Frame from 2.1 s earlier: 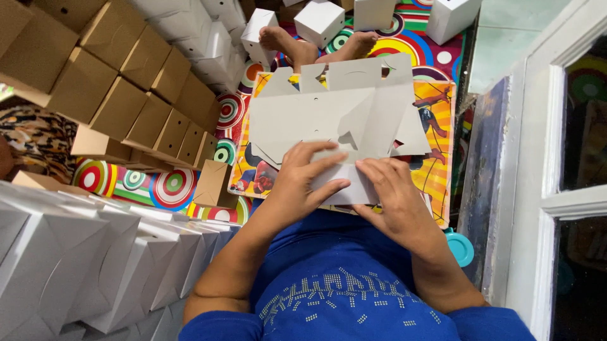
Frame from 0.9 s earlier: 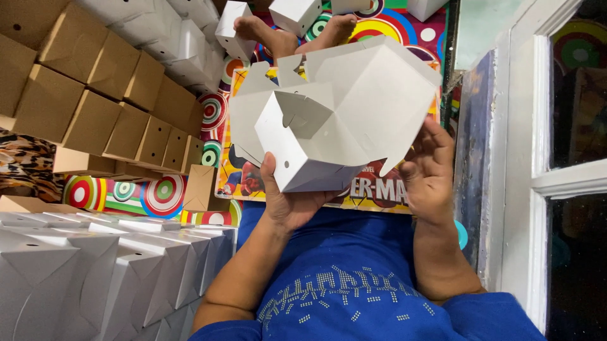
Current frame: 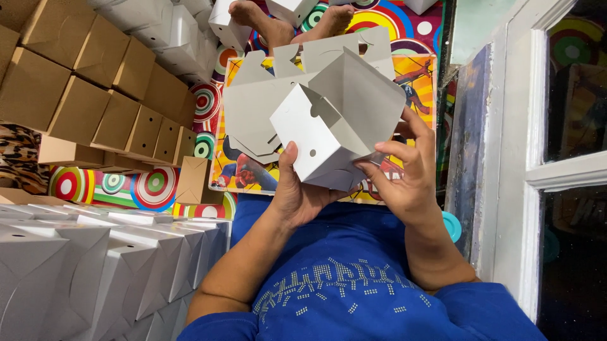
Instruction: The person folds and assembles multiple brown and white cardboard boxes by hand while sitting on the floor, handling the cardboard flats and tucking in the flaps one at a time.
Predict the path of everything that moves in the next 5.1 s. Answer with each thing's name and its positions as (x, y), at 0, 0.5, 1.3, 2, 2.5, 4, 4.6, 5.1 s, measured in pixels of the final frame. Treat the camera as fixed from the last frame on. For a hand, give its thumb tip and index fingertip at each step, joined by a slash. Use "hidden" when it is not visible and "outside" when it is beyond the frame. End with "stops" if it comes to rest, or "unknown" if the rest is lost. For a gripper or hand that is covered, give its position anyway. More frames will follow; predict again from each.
white cardboard box: (332, 128) (326, 140) (333, 163) (344, 164) (344, 169) (340, 137) (370, 141) hidden
left hand: (289, 139)/(335, 140) (297, 139)/(342, 143) (340, 222)/(294, 142) (339, 218)/(298, 149) (341, 220)/(311, 160) (330, 204)/(301, 134) (334, 153)/(329, 96) (343, 20)/(332, 2)
right hand: (357, 161)/(381, 143) (348, 175)/(371, 147) (362, 160)/(359, 133) (385, 156)/(361, 158) (379, 165)/(373, 142) (336, 186)/(372, 119) (386, 173)/(425, 126) (453, 137)/(467, 106)

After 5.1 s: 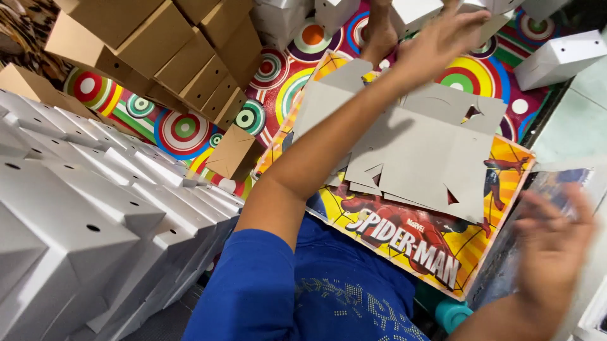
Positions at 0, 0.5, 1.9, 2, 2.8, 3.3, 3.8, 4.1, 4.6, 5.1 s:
stack of brown cardboard flats: hidden hidden outside outside (363, 112) (310, 110) (225, 109) (197, 101) (166, 88) (139, 67)
left hand: (472, 43)/(464, 15) (414, 116)/(417, 77) (420, 101)/(421, 70) (420, 101)/(421, 69) (242, 115)/(275, 99) (254, 123)/(264, 108) (228, 130)/(237, 114) (218, 124)/(227, 112) (225, 120)/(236, 113) (206, 105)/(219, 105)
right hand: (524, 218)/(557, 196) outside/(599, 72) outside outside (475, 177)/(467, 140) (442, 190)/(405, 140) (324, 142)/(264, 114) (295, 118)/(214, 94) (256, 100)/(164, 78) (240, 90)/(137, 63)

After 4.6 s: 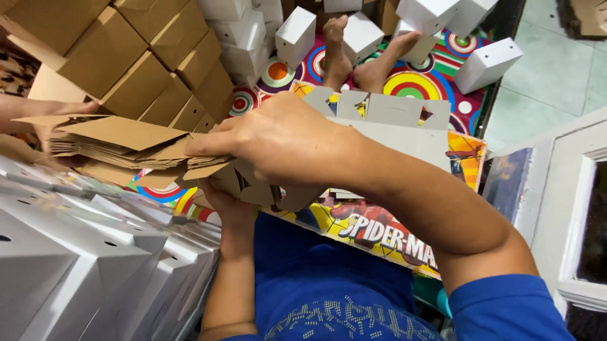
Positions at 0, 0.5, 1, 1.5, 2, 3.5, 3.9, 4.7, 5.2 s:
stack of brown cardboard flats: (166, 152) (142, 137) (118, 102) (78, 112) (82, 118) hidden hidden hidden hidden
white cardboard box: (384, 137) (384, 137) (384, 137) (384, 137) (384, 137) (373, 195) (380, 192) (385, 198) (377, 213)
stack of white cardboard flats: (346, 192) (346, 192) (346, 192) (346, 192) (346, 192) (351, 229) (366, 232) (375, 240) (392, 232)
left hand: (219, 172)/(228, 164) (201, 161)/(211, 159) (180, 166)/(196, 165) (169, 176)/(180, 157) (189, 175)/(187, 164) (289, 174)/(275, 153) (363, 236)/(365, 213) (346, 207)/(334, 207) (336, 169)/(322, 177)
right hand: (259, 155)/(175, 147) (245, 149)/(151, 138) (229, 132)/(148, 114) (197, 141)/(139, 119) (293, 192)/(270, 172) (437, 196)/(444, 192) (440, 199)/(446, 191) (451, 212)/(453, 188) (430, 279)/(440, 211)

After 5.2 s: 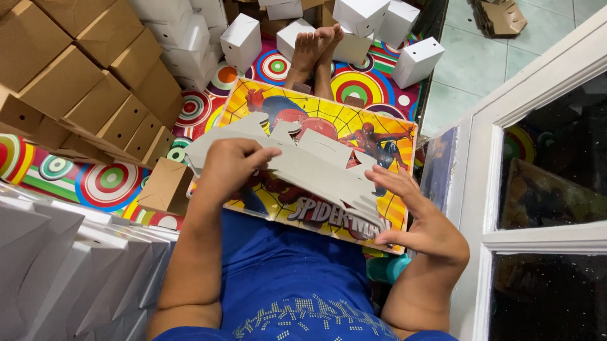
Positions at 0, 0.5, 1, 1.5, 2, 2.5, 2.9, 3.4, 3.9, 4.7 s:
white cardboard box: (289, 166) (300, 152) (313, 157) (314, 175) (311, 156) (320, 158) (312, 151) (326, 133) (352, 150) (340, 158)
stack of white cardboard flats: (313, 189) (303, 167) (310, 175) (270, 179) stops
left hand: (278, 154)/(267, 164) (285, 149)/(277, 145) (310, 178)/(304, 176) (304, 201)/(300, 202) (323, 160)/(324, 157) (338, 159)/(336, 161) (342, 168)/(343, 175) (299, 172)/(299, 144) (339, 174)/(342, 149) (344, 182)/(353, 161)
right hand: (369, 246)/(370, 179) (388, 174)/(388, 163) (392, 174)/(403, 172) (380, 198)/(379, 195) (378, 161)/(385, 151) (378, 162)/(385, 153) (353, 175)/(357, 171) (384, 177)/(397, 160) (371, 185)/(376, 176) (367, 184)/(367, 181)

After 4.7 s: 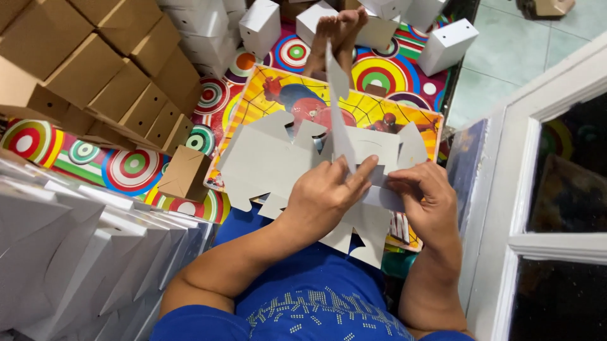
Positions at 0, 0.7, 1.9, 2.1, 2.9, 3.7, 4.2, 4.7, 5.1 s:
white cardboard box: (365, 156) (371, 156) (359, 163) (358, 168) (356, 172) (356, 171) (360, 172) stops
left hand: (367, 178)/(377, 157) (359, 196)/(343, 174) (340, 172)/(344, 130) (339, 174)/(342, 132) (342, 172)/(346, 135) (340, 176)/(336, 150) (349, 183)/(351, 153) (350, 170)/(352, 158) (353, 176)/(356, 159)
right hand: (390, 180)/(391, 177) (403, 198)/(431, 164) (402, 167)/(407, 138) (383, 176)/(401, 142) (363, 181)/(370, 161) (352, 213)/(362, 158) (351, 215)/(354, 164) (353, 215)/(357, 164) (354, 215)/(362, 164)

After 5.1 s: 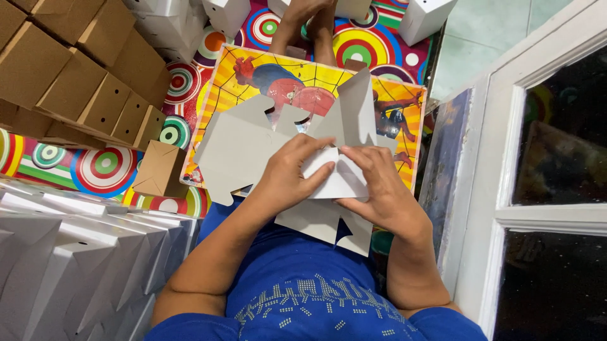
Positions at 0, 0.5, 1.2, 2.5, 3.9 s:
white cardboard box: (341, 156) (343, 158) (363, 135) (354, 136) (350, 138)
left hand: (331, 164)/(333, 146) (332, 170)/(326, 150) (280, 161)/(350, 135) (282, 146)/(335, 144) (306, 152)/(338, 143)
right hand: (337, 204)/(339, 152) (339, 202)/(342, 151) (337, 191)/(380, 176) (376, 184)/(436, 151) (380, 181)/(391, 160)

